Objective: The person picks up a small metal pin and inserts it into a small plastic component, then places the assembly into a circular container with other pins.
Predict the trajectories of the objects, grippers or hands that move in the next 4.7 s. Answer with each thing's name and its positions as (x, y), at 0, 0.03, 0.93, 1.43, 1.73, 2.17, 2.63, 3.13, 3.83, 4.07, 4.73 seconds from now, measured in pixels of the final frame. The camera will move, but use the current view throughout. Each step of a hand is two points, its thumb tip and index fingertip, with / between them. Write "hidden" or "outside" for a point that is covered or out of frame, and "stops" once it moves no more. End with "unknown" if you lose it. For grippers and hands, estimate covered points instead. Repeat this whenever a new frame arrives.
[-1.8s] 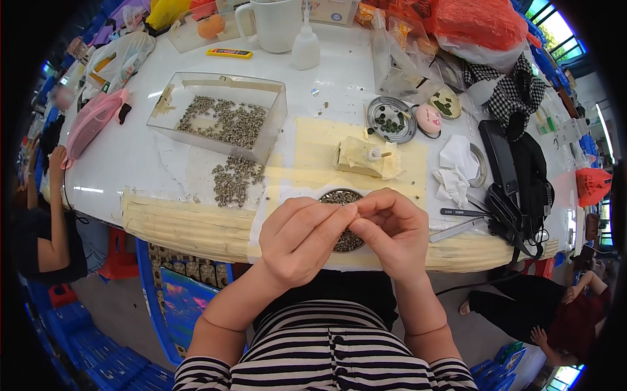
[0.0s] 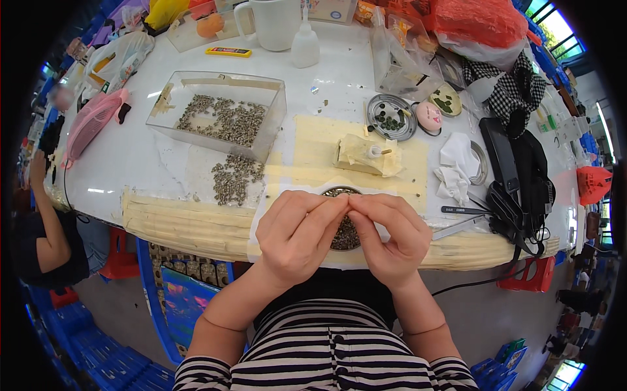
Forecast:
small metal pin piece: (349, 200) (349, 200) (350, 200) (362, 226) (358, 214) (350, 203) (359, 221) (350, 203) (355, 212) stops
left hand: (337, 208)/(342, 194) (337, 209)/(342, 194) (340, 209)/(344, 195) (339, 235)/(351, 217) (340, 223)/(350, 204) (340, 213)/(344, 198) (342, 225)/(355, 214) (340, 211)/(343, 198) (339, 219)/(349, 207) (339, 210)/(343, 201) (343, 218)/(352, 208)
right hand: (350, 212)/(354, 197) (350, 213)/(353, 197) (349, 214)/(354, 200) (350, 237)/(349, 215) (351, 225)/(359, 207) (348, 220)/(352, 199) (355, 230)/(353, 209) (349, 216)/(353, 198) (350, 225)/(356, 206) (345, 220)/(352, 201) (351, 228)/(359, 207)

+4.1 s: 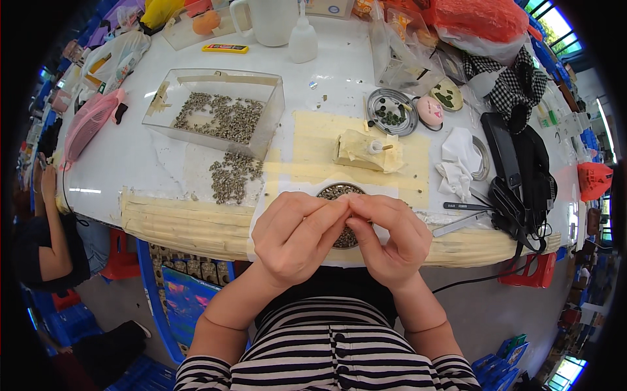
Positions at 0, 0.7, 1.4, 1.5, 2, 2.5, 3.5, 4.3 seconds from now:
left hand: (340, 208)/(343, 198) (344, 216)/(353, 205) (347, 214)/(350, 202) (348, 214)/(351, 201) (348, 212)/(348, 198) (347, 218)/(352, 202) stops
right hand: (346, 218)/(353, 198) (352, 226)/(360, 204) (349, 226)/(351, 205) (349, 226)/(352, 205) (348, 221)/(357, 199) (348, 227)/(352, 204) stops

